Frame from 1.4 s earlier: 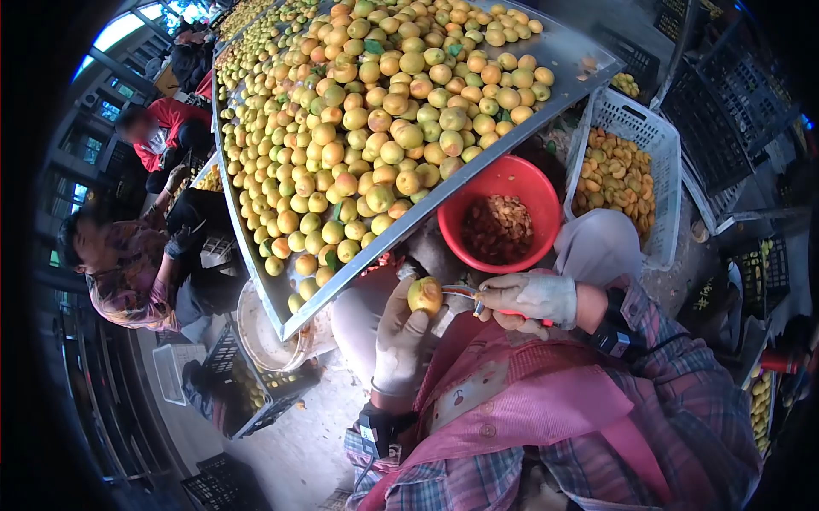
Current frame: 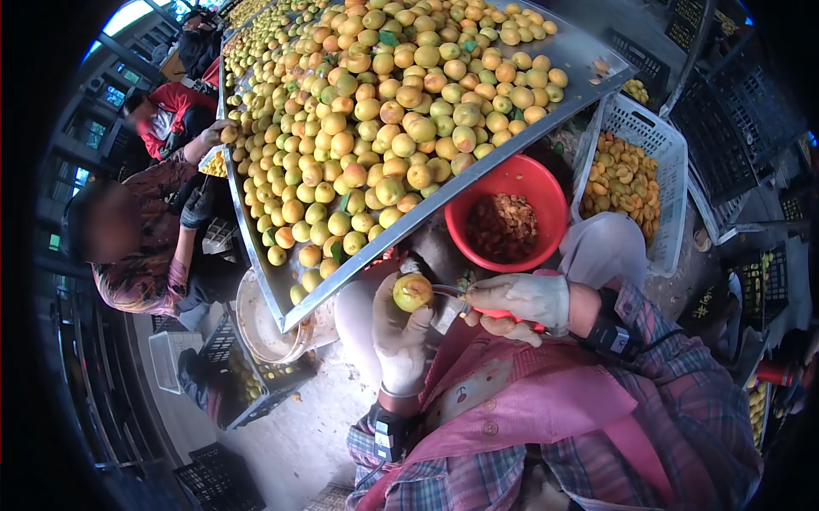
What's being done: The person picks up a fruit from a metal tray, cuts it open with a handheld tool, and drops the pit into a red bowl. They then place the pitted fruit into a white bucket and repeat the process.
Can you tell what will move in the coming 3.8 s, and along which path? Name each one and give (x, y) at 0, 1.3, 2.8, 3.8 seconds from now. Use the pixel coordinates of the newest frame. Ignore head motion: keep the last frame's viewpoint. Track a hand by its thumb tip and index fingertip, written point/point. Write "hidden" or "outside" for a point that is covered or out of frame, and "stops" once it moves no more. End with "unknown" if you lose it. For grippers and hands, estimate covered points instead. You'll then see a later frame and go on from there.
yellow-green apricot: (412, 293) (258, 335) (281, 328) (492, 333)
red-handled curved pitting knife: (471, 299) (271, 337) (280, 294) (495, 292)
left hand: (428, 307)/(400, 276) (271, 335)/(245, 339) (295, 332)/(266, 317) (504, 346)/(488, 314)
right hand: (471, 293)/(474, 325) (268, 335)/(275, 351) (269, 317)/(283, 310) (500, 323)/(485, 305)

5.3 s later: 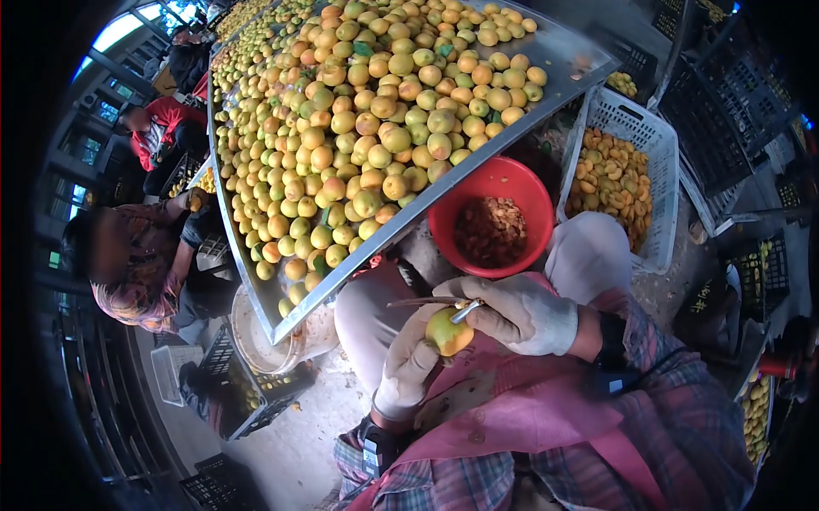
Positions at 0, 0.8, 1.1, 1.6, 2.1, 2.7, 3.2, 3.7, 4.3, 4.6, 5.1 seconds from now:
yellow-green apricot: (449, 331) (454, 336) (454, 323) (430, 312) (414, 315) (415, 312) (413, 304) (409, 279) (409, 273) (399, 273) (408, 275)
red-handled curved pitting knife: (466, 304) (461, 308) (462, 295) (476, 280) (466, 305) (462, 308) (455, 306) (438, 290) (437, 281) stops
left hand: (430, 352)/(448, 302) (431, 347)/(454, 308) (448, 340)/(444, 292) (430, 338)/(422, 289) (415, 333)/(419, 286) (431, 329)/(419, 288) (438, 312)/(424, 282) (402, 270)/(417, 260) (382, 268)/(418, 254) (391, 267)/(410, 257) (384, 269)/(418, 260)
right hand: (466, 321)/(443, 290) (462, 324)/(445, 288) (460, 300)/(447, 295) (475, 289)/(471, 301) (468, 324)/(464, 306) (464, 325)/(466, 308) (453, 327)/(457, 304) (440, 311)/(441, 287) (438, 306)/(438, 286) (431, 304)/(434, 282) (434, 301)/(440, 279)

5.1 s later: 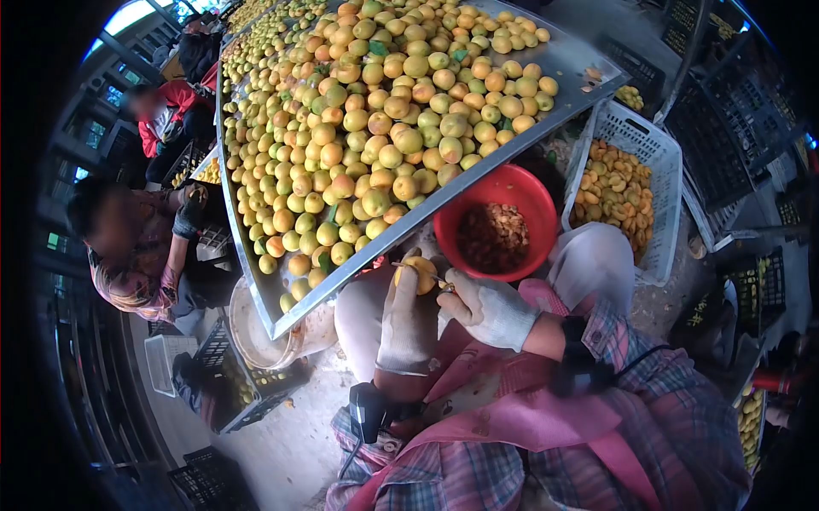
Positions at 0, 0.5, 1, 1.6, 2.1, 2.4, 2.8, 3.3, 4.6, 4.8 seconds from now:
yellow-green apricot: (417, 275) (416, 276) (406, 282) (409, 288) (416, 284) (413, 288) (419, 287) (404, 285) (412, 289) (416, 292)
red-handled curved pitting knife: (444, 284) (440, 288) (435, 290) (438, 298) (439, 294) (436, 294) (441, 295) (436, 302) (442, 296) (443, 293)
left hand: (394, 268)/(427, 261) (390, 273)/(428, 258) (413, 278)/(415, 268) (385, 277)/(413, 269) (384, 272)/(426, 265) (389, 274)/(420, 269) (398, 274)/(429, 270) (370, 273)/(414, 269) (417, 286)/(422, 275) (430, 288)/(421, 279)
right hand: (442, 302)/(448, 281) (435, 307)/(440, 285) (438, 309)/(441, 290) (448, 316)/(450, 302) (433, 312)/(443, 292) (444, 322)/(438, 307) (447, 321)/(440, 303) (431, 322)/(437, 296) (438, 316)/(444, 296) (441, 313)/(439, 284)

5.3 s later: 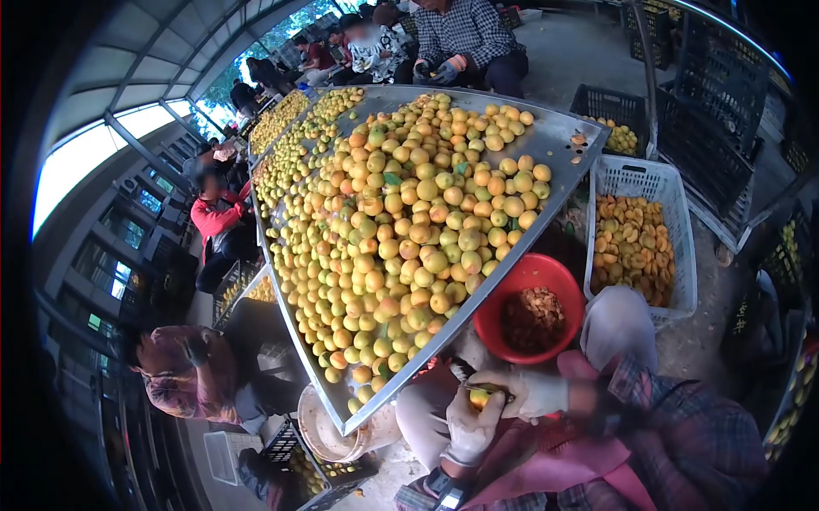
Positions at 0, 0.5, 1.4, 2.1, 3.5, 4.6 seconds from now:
yellow-green apricot: (482, 396) (494, 410) (498, 420) (494, 401) (494, 405) (483, 416)
red-handled curved pitting knife: (502, 395) (517, 408) (520, 422) (517, 407) (525, 409) (514, 418)
left hand: (495, 394)/(489, 383) (507, 412)/(500, 392) (508, 425)/(498, 404) (515, 411)/(493, 385) (499, 421)/(495, 387) (459, 430)/(489, 387)
right hand: (500, 414)/(471, 384) (509, 427)/(479, 397) (509, 436)/(481, 411) (506, 414)/(477, 378) (507, 428)/(495, 411) (508, 408)/(491, 382)

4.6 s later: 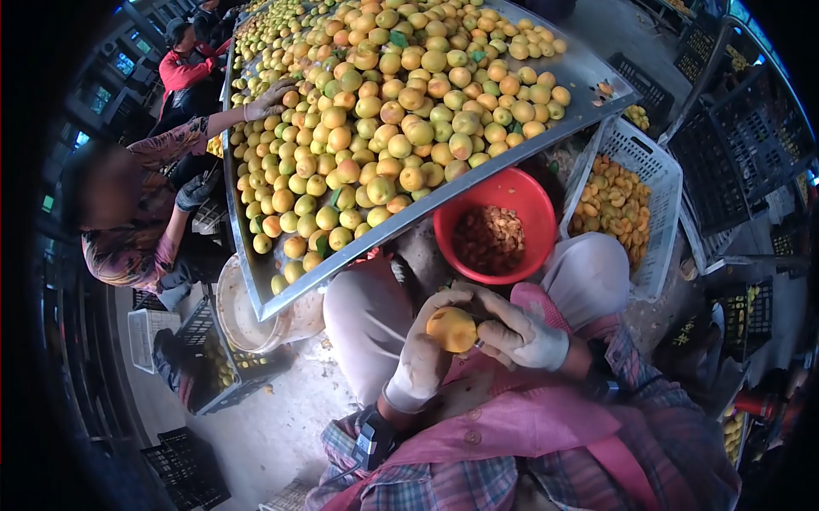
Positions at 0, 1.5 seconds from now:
red-handled curved pitting knife: (481, 341) (572, 235)
left hand: (423, 344)/(461, 293) (403, 304)/(459, 316)
right hand: (480, 328)/(461, 289) (503, 232)/(529, 245)

